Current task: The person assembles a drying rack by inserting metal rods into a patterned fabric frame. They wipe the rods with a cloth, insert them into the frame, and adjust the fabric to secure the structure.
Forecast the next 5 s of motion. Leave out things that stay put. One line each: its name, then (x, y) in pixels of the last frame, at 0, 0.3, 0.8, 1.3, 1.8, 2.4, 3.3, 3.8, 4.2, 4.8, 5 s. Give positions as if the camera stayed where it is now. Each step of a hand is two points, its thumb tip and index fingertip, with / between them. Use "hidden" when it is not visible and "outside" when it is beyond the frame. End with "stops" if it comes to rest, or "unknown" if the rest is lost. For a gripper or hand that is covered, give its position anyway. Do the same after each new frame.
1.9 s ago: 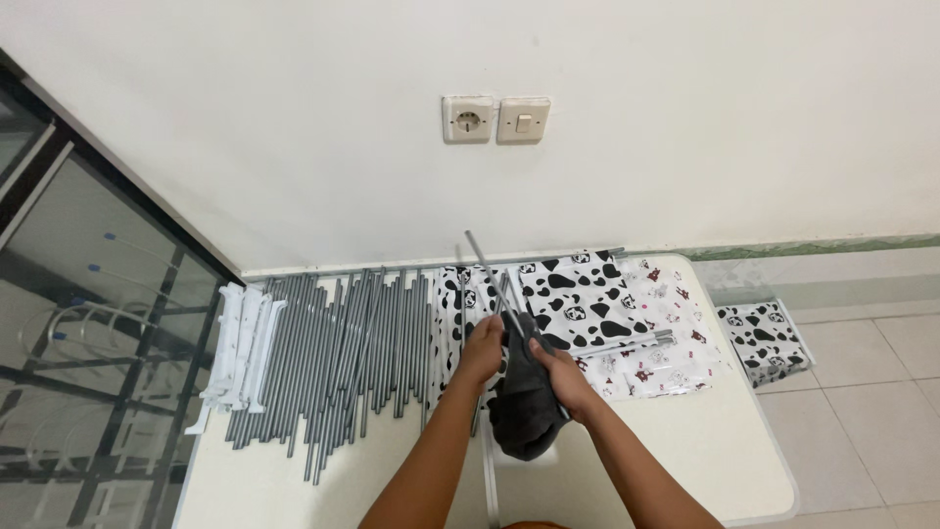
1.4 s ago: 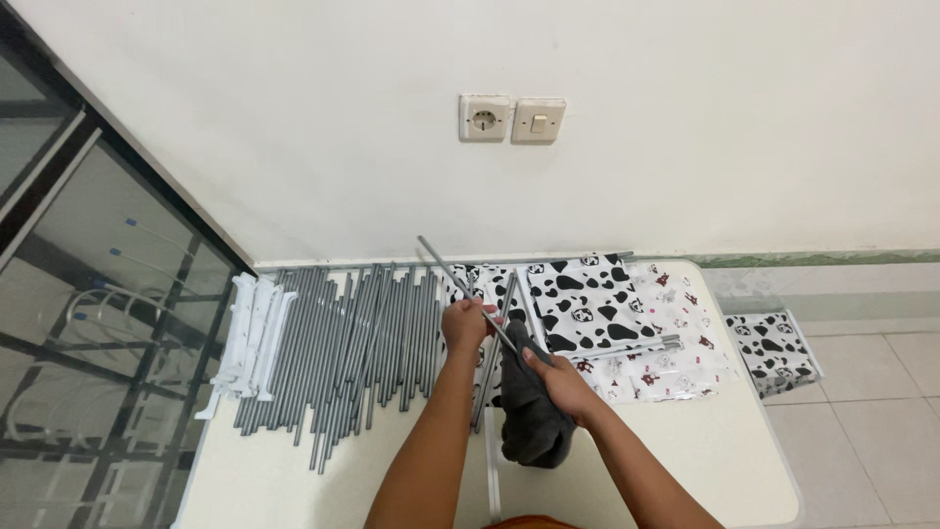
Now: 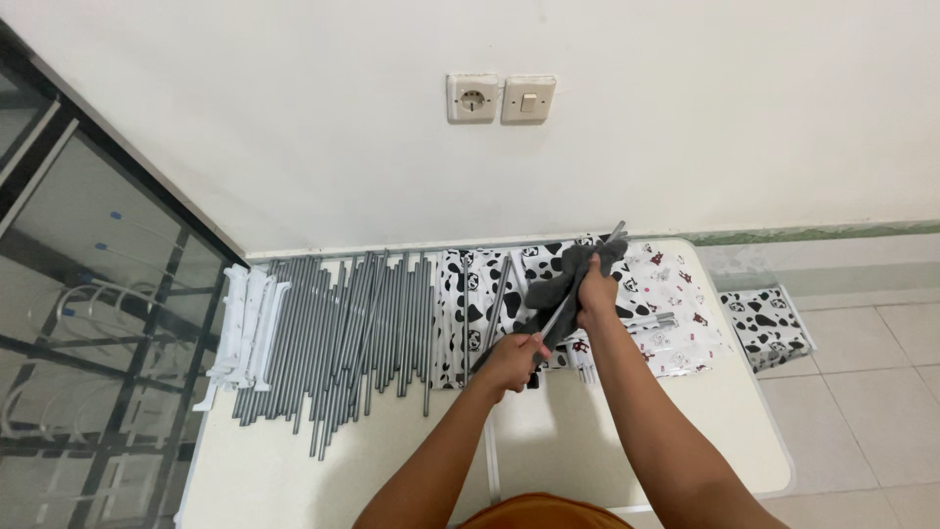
dark gray cloth: (562, 291) (530, 325) (512, 404) (533, 407) stops
cow-print panel with white plastic frame: (573, 282) (573, 282) (573, 282) (573, 282) (573, 286) (596, 238) (567, 190) (589, 186) (578, 245) (604, 270) (598, 263)
gray metal rod: (574, 294) (555, 296) (489, 313) (489, 326) (482, 338) (494, 283) (500, 256) (488, 254) (481, 270) (499, 273) (498, 272)
left hand: (538, 336)/(544, 359) (529, 334)/(535, 359) (475, 344)/(485, 367) (475, 381)/(476, 374) (465, 382)/(459, 375) (487, 289)/(484, 291) (508, 255)/(494, 260) (508, 249)/(488, 251) (510, 270)/(492, 271) (465, 309)/(458, 314) (479, 333)/(472, 337)
right hand: (599, 258)/(588, 272) (545, 300)/(534, 321) (525, 380)/(529, 388) (539, 355)/(548, 333) (534, 350)/(543, 336) (676, 191)/(653, 208) (647, 217)/(629, 200) (637, 226)/(634, 209) (621, 270)/(613, 259) (639, 248)/(621, 259) (633, 246)/(615, 259)

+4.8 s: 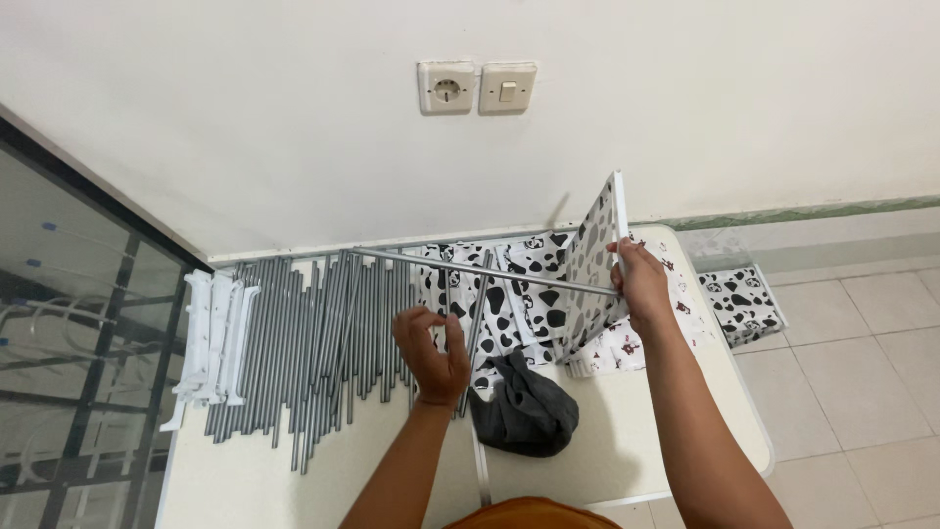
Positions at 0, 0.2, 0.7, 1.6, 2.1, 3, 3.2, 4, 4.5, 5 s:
cow-print panel with white plastic frame: (592, 267) (589, 262) (589, 255) (572, 231) (586, 236) (564, 230) (554, 228) (579, 244) (554, 249) (559, 251)
gray metal rod: (485, 272) (484, 271) (491, 290) (484, 276) (485, 277) (468, 289) (454, 272) (474, 293) stops
gray metal rod: (446, 326) (446, 326) (452, 312) (392, 216) (453, 216) (467, 231) (455, 232) (470, 249) stops
left hand: (452, 314)/(445, 320) (466, 332)/(459, 337) (456, 338)/(449, 340) (420, 204)/(402, 210) (483, 211)/(462, 229) (498, 225)/(485, 238) (491, 229)/(483, 238) (458, 315)/(459, 322) (471, 342)/(456, 337) (462, 350)/(453, 344)
right hand: (626, 242)/(608, 254) (620, 241)/(602, 253) (629, 242)/(605, 258) (642, 221)/(611, 216) (648, 218)/(615, 217) (621, 209)/(589, 209) (613, 211)/(583, 208) (603, 224)/(580, 225) (592, 231)/(569, 235) (594, 232)/(590, 221)

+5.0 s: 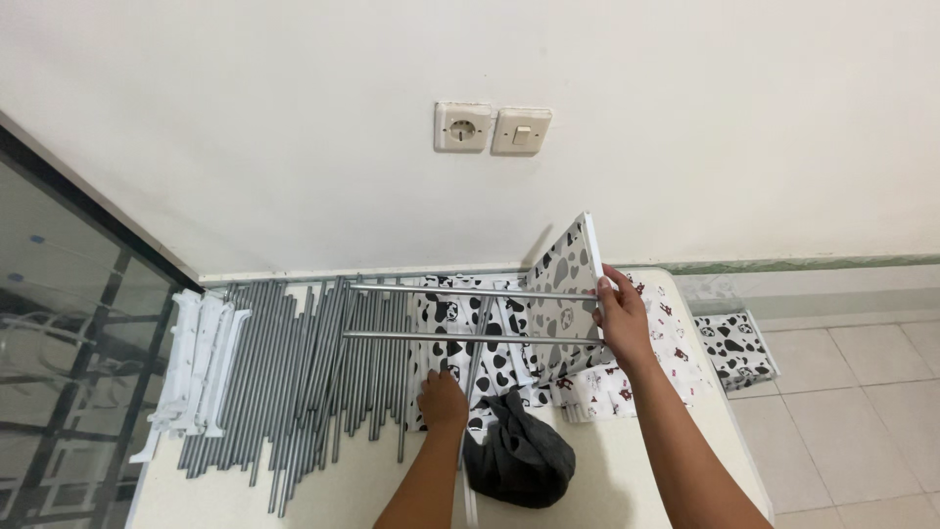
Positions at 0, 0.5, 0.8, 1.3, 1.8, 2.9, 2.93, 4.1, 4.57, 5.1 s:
gray metal rod: (472, 338) (474, 332) (480, 330) (461, 345) (468, 330) (472, 340) (470, 338) (464, 343) (485, 370) (478, 359)
gray metal rod: (473, 292) (476, 287) (480, 287) (461, 301) (470, 284) (473, 301) (471, 298) (462, 296) (473, 323) (475, 309)
gray metal rod: (473, 360) (461, 355) (467, 359) (269, 390) (473, 264) (478, 267) (477, 263) (462, 251) (464, 277) (466, 269)
gray metal rod: (477, 363) (477, 363) (477, 363) (477, 363) (477, 363) (477, 363) (477, 363) (472, 351) (316, 381) (386, 228)
left hand: (456, 390)/(447, 384) (458, 398)/(448, 390) (458, 391)/(453, 389) (267, 389)/(266, 403) (479, 258)/(468, 256) (479, 265)/(473, 268) (477, 264)/(471, 267) (463, 368)/(458, 360) (307, 406)/(320, 420) (427, 216)/(409, 226)
right hand: (602, 282)/(597, 269) (603, 279)/(600, 267) (603, 282)/(603, 269) (588, 258)/(595, 276) (600, 258)/(590, 248) (597, 258)/(586, 248) (596, 257)/(586, 248) (581, 251)/(582, 241) (584, 244)/(586, 240) (586, 228)/(590, 214)

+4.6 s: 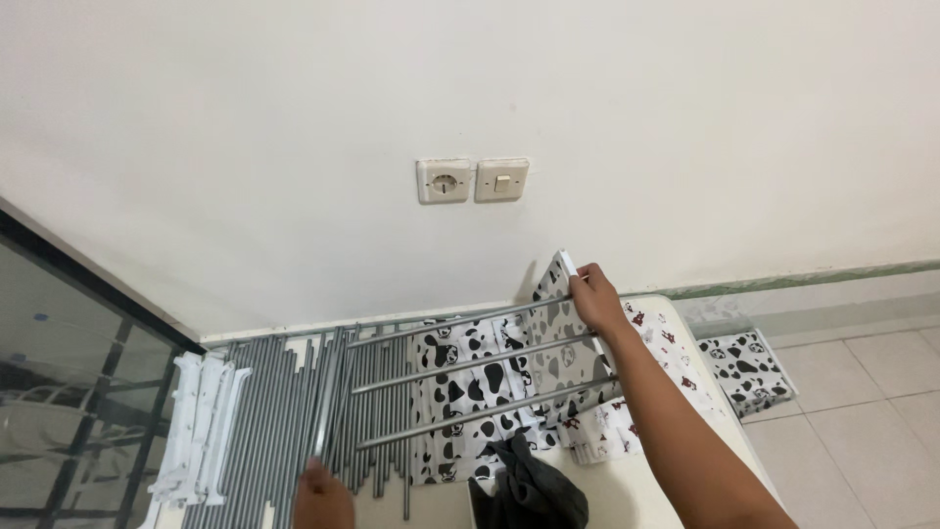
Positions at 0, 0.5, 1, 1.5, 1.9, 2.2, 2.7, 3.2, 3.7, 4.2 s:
cow-print panel with white plastic frame: (566, 341) (569, 345) (570, 345) (572, 348) (573, 347) (579, 350) (588, 359) (553, 359) (549, 386) (522, 369)
gray metal rod: (488, 411) (481, 402) (484, 397) (481, 396) (478, 395) (507, 384) (542, 386) (577, 370) (617, 415) (608, 416)
gray metal rod: (473, 364) (476, 353) (478, 351) (476, 350) (477, 343) (498, 335) (539, 351) (566, 301) (619, 368) (626, 362)
gray metal rod: (460, 320) (459, 310) (465, 306) (465, 307) (467, 300) (490, 288) (525, 290) (575, 263) (607, 322) (616, 314)
gray metal rod: (322, 433) (382, 281) (459, 267) (466, 270) (472, 260) (491, 252) (525, 254) (583, 225) (632, 290) (630, 284)
left hand: (313, 460)/(326, 474) (418, 267)/(402, 276) (491, 260)/(476, 274) (495, 265)/(483, 275) (503, 260)/(493, 271) (527, 260)/(513, 250) (461, 329)/(430, 310) (575, 300)/(585, 280) (638, 342)/(635, 336) (649, 342)/(648, 344)
right hand: (575, 280)/(578, 276) (575, 265)/(578, 251) (585, 263)/(580, 253) (586, 264)/(579, 257) (587, 268)/(582, 263) (592, 282)/(595, 273) (643, 320)/(626, 321) (625, 334)/(605, 334) (602, 381)/(594, 381) (586, 391)/(580, 392)

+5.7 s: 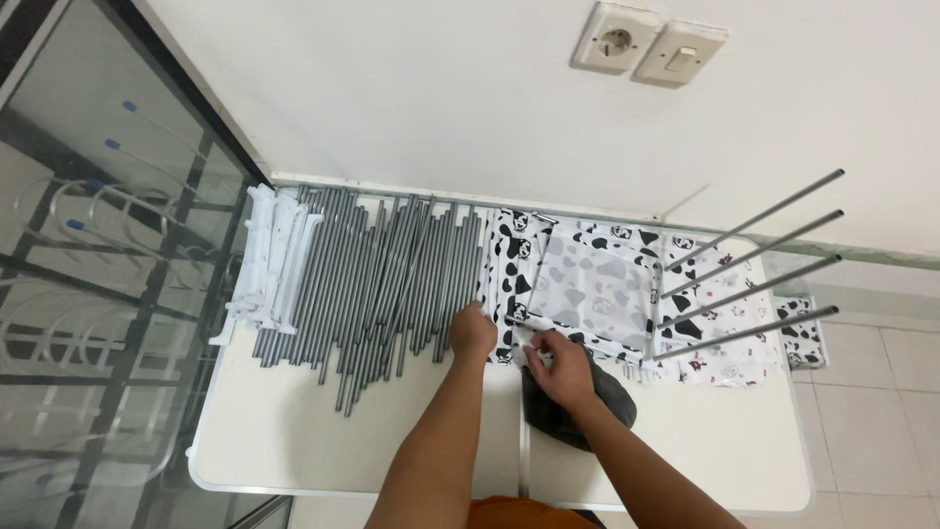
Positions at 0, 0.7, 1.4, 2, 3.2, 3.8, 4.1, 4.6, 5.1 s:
dark gray cloth: (587, 404) (587, 404) (565, 393) (612, 271) (585, 239) (607, 239) (617, 254) (621, 250) (587, 288)
cow-print fabric sheet: (511, 287) (508, 277) (456, 283) (605, 227) (564, 253) (586, 234) (619, 274) (571, 331) (558, 289)
left hand: (485, 317)/(481, 312) (476, 302)/(476, 304) (445, 284)/(430, 268) (577, 316)/(580, 295) (563, 213)/(591, 196) (573, 192)/(610, 197) (581, 215)/(628, 218) (559, 213)/(616, 232) (544, 215)/(602, 232)
right hand: (528, 352)/(537, 345) (515, 351)/(521, 343) (562, 418)/(588, 376) (641, 257)/(612, 245) (603, 240)/(590, 235) (633, 229)/(614, 231) (644, 231)/(634, 235) (628, 251)/(631, 251) (602, 304)/(593, 292)

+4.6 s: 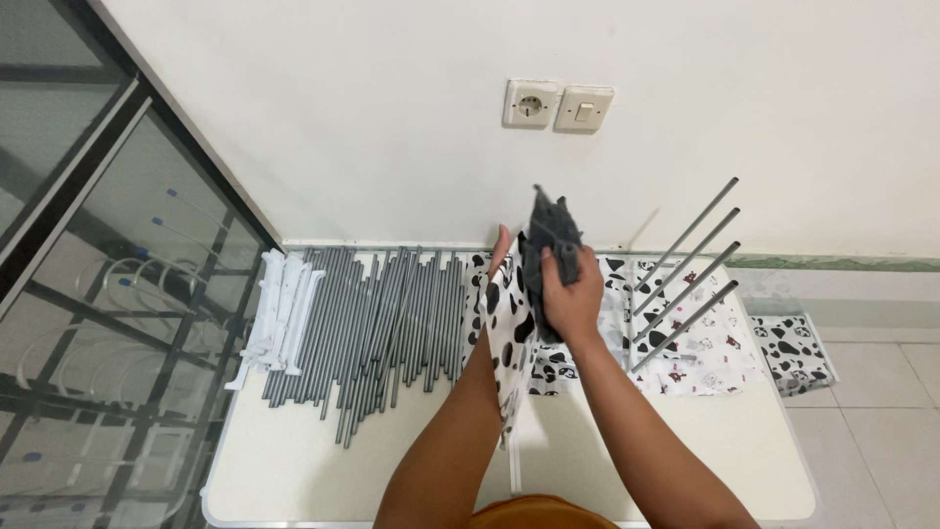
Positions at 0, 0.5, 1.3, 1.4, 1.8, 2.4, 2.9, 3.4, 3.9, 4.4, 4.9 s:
dark gray cloth: (551, 257) (516, 284) (518, 284) (527, 272) (534, 281) (534, 297) (572, 270) (521, 254) (529, 263) (523, 271) (554, 244)
cow-print fabric sheet: (511, 323) (493, 287) (497, 270) (503, 262) (510, 271) (504, 319) (547, 288) (516, 312) (503, 287) (496, 259) (531, 286)
left hand: (498, 233)/(543, 242) (482, 234)/(529, 243) (495, 219)/(521, 218) (501, 234)/(521, 225) (505, 234)/(535, 234) (499, 254)/(531, 266) (500, 255)/(552, 256) (492, 231)/(530, 225) (500, 239)/(525, 225) (494, 228)/(522, 221) (499, 237)/(538, 221)
right hand: (547, 253)/(553, 254) (517, 288)/(513, 283) (506, 280)/(511, 269) (513, 267)/(522, 253) (537, 261)/(527, 264) (534, 283)/(527, 280) (568, 251)/(565, 252) (518, 265)/(520, 250) (522, 251)/(524, 246) (520, 256)/(513, 261) (542, 241)/(540, 236)

